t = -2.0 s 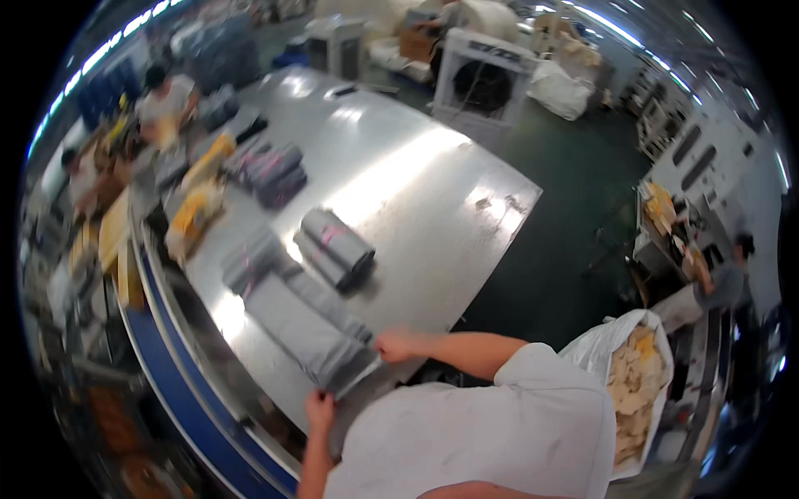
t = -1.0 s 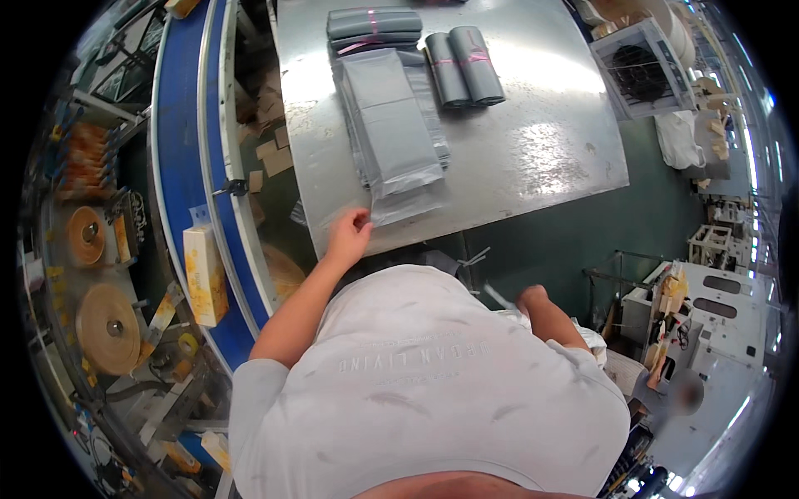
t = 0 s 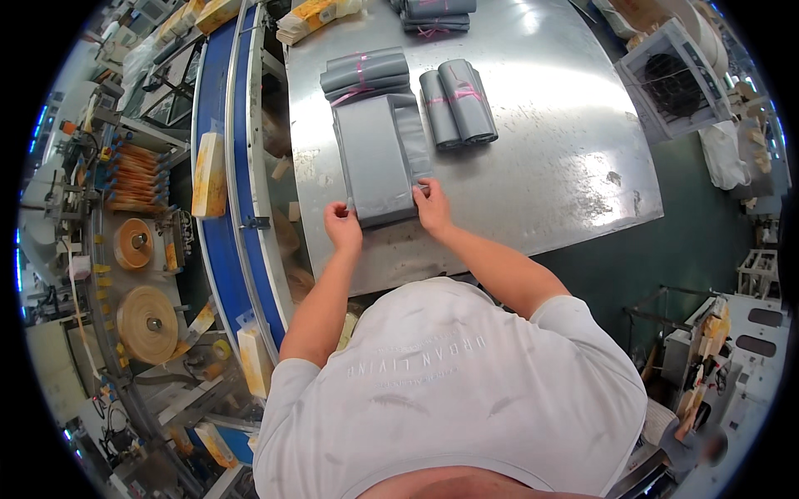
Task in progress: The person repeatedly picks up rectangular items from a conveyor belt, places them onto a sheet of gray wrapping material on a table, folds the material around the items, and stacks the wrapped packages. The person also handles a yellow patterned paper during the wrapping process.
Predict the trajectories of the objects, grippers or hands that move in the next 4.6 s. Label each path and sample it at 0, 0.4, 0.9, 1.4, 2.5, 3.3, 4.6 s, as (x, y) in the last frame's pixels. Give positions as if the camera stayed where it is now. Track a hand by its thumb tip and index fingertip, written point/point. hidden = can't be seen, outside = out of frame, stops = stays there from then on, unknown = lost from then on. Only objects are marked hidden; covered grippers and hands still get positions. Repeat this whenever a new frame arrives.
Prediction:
gray plastic mailer bag: (376, 160) (476, 204) (574, 181) (577, 190) stops
gray plastic mailer bag: hidden (387, 165) (387, 165) (387, 165) (387, 165) (383, 133) (396, 174)
yellow floral tissue pack: hidden hidden (256, 415) (253, 374) (396, 230) (411, 218) hidden
left hand: (351, 208)/(350, 206) (416, 257)/(426, 249) (312, 267)/(313, 262) (270, 369)/(252, 371) (375, 183)/(346, 166) (380, 200)/(364, 185) (374, 254)/(368, 258)
right hand: (411, 188)/(416, 185) (530, 227)/(525, 207) (551, 213)/(563, 191) (473, 243)/(470, 223) (424, 218)/(422, 202) (423, 202)/(412, 176) (443, 256)/(449, 258)

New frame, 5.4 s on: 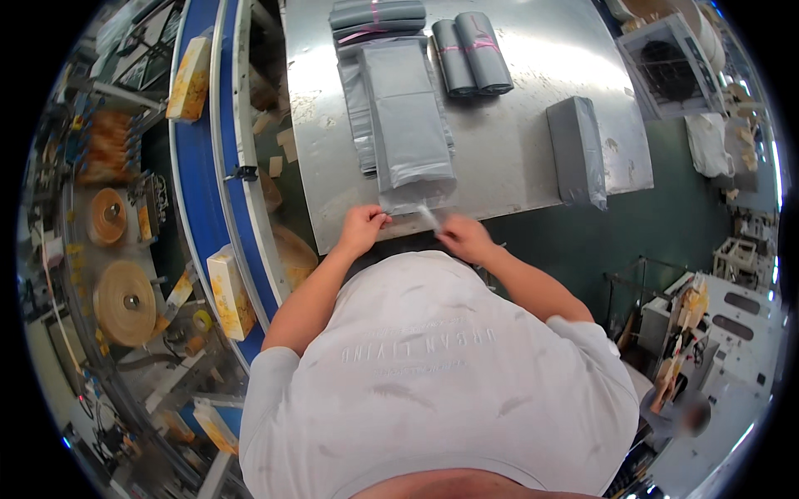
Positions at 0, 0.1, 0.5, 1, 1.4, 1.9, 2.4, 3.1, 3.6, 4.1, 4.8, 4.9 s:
gray plastic mailer bag: (408, 125) (411, 127) (404, 110) (398, 105) (434, 136) (566, 153) stops
yellow floral tissue pack: hidden hidden hidden hidden hidden hidden hidden (195, 321) (195, 321) (195, 321) (222, 314) (225, 311)
gray bag roll with pink ribbon: (377, 14) (377, 14) (377, 14) (377, 14) (377, 14) (377, 14) (376, 10) (376, 4) stops
thin adhesive liner strip: (428, 217) (509, 256) hidden hidden hidden hidden hidden hidden hidden hidden hidden hidden
left hand: (381, 216)/(385, 216) (376, 217)/(379, 214) (380, 191)/(388, 188) (366, 145)/(363, 152) (428, 206)/(431, 181) (386, 186)/(386, 160) (374, 169)/(357, 143) (381, 168)/(363, 143) (379, 164)/(360, 139) (373, 164)/(362, 135) (247, 309)/(222, 293) (246, 306)/(222, 292)
right hand: (446, 239)/(451, 236) (513, 284)/(514, 280) (459, 186)/(443, 181) (441, 135)/(441, 142) (477, 160)/(479, 153) (569, 197)/(589, 177) (405, 28)/(395, 5) (386, 15)/outside (386, 14)/outside (400, 139)/(417, 104) (441, 177)/(435, 156) (440, 178)/(435, 159)

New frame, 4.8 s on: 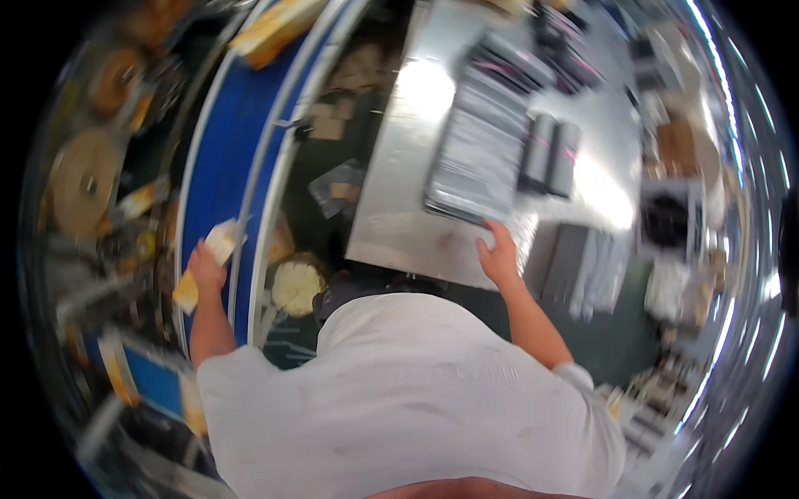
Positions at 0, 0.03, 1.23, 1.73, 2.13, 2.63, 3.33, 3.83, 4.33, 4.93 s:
gray plastic mailer bag: (476, 165) (476, 165) (484, 157) (496, 137) (476, 146) (454, 214) (481, 174) (481, 200) (485, 179) (480, 188)
yellow floral tissue pack: (205, 264) (209, 263) (575, 270) (598, 271) (579, 265) (499, 291) hidden hidden hidden hidden
left hand: (218, 265)/(200, 236) (219, 261)/(201, 234) (450, 188)/(453, 168) (476, 202)/(467, 170) (434, 202)/(429, 184) (403, 258)/(399, 254) (416, 236)/(415, 236) (473, 232)/(451, 202) (446, 234)/(443, 243) (425, 240)/(423, 235)
right hand: (481, 241)/(487, 222) (480, 242)/(485, 224) (494, 222)/(494, 212) (495, 228)/(499, 196) (491, 208)/(498, 196) (463, 279)/(463, 279) (428, 244)/(430, 236) (465, 279)/(467, 278) (473, 287)/(477, 282) (502, 360)/(500, 354)

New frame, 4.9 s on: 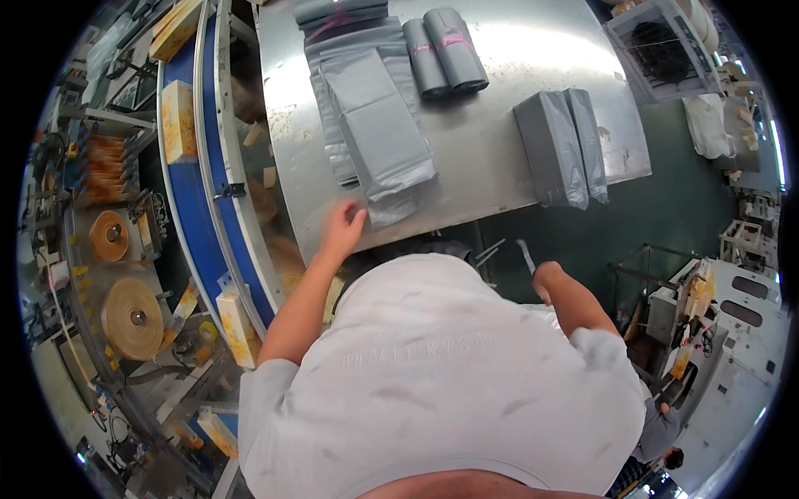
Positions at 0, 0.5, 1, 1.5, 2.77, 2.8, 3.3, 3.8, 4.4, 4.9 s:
gray plastic mailer bag: (382, 135) (371, 116) (368, 109) (457, 176) (564, 157) (566, 157) (560, 152) stops
yellow floral tissue pack: hidden hidden hidden hidden (249, 378) (249, 378) (227, 335) (274, 290) (407, 180) (401, 200)
left hand: (363, 213)/(361, 209) (355, 201)/(360, 194) (338, 156)/(335, 157) (395, 211)/(398, 203) (357, 241)/(355, 238) (352, 243)/(351, 240) (238, 306)/(221, 303) (212, 272)/(206, 273) (375, 184)/(353, 157) (344, 161)/(333, 135)
right hand: (536, 284)/(532, 277) (437, 177)/(429, 176) (412, 132)/(416, 136) (509, 195)/(518, 177) (521, 165)/(524, 149) (526, 165)/(530, 147) (551, 165)/(565, 133) (421, 221)/(417, 204) (398, 175)/(410, 146) (417, 157)/(411, 147)

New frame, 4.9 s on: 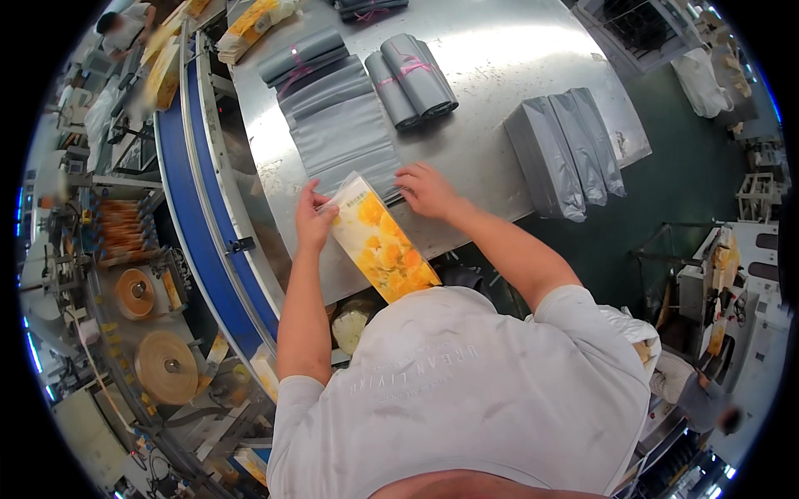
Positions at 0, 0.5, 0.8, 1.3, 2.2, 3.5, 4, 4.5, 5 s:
gray plastic mailer bag: (347, 143) (343, 133) (344, 123) (335, 132) (362, 151) (370, 176) (366, 180) (369, 185) (360, 177)
yellow floral tissue pack: (380, 243) (378, 240) (379, 234) (392, 228) (374, 211) hidden hidden hidden hidden
left hand: (335, 206)/(322, 183) (343, 191)/(342, 179) (362, 185)/(348, 165) (371, 218)/(352, 187) (350, 243)/(340, 249) (381, 231)/(375, 219) (382, 247)/(379, 241) (383, 254)/(380, 244) (376, 260)/(390, 249)
right hand: (404, 192)/(397, 182) (391, 180)/(375, 160) (391, 178)/(368, 156) (392, 169)/(393, 167) (414, 221)/(410, 216) (426, 257)/(428, 256) (420, 260)/(420, 255) (471, 272)/(470, 269) (453, 225)/(429, 226)

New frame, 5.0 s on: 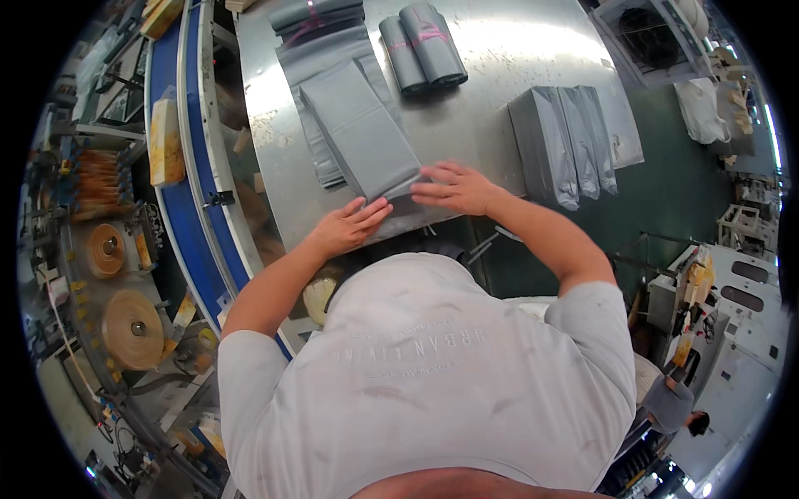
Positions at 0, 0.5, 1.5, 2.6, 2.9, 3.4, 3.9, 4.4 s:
gray plastic mailer bag: (362, 135) (367, 121) (502, 155) (533, 146) stops
gray plastic mailer bag: hidden hidden (352, 109) (352, 109) (352, 109) (352, 109) (347, 93) (338, 99)
yellow floral tissue pack: hidden hidden hidden (194, 241) (161, 205) (379, 183) (366, 192) (379, 187)
left hand: (365, 224)/(381, 214) (345, 192)/(342, 194) (377, 216)/(380, 207) (211, 248)/(193, 244) (173, 218)/(149, 215) (354, 176)/(331, 151) (341, 153)/(339, 134) (349, 167)/(329, 145)
right hand: (448, 196)/(425, 193) (421, 169)/(418, 170) (516, 206)/(536, 184) (458, 208)/(459, 198) (427, 230)/(428, 219) (389, 185)/(398, 158) (395, 137)/(374, 112) (390, 151)/(380, 128)

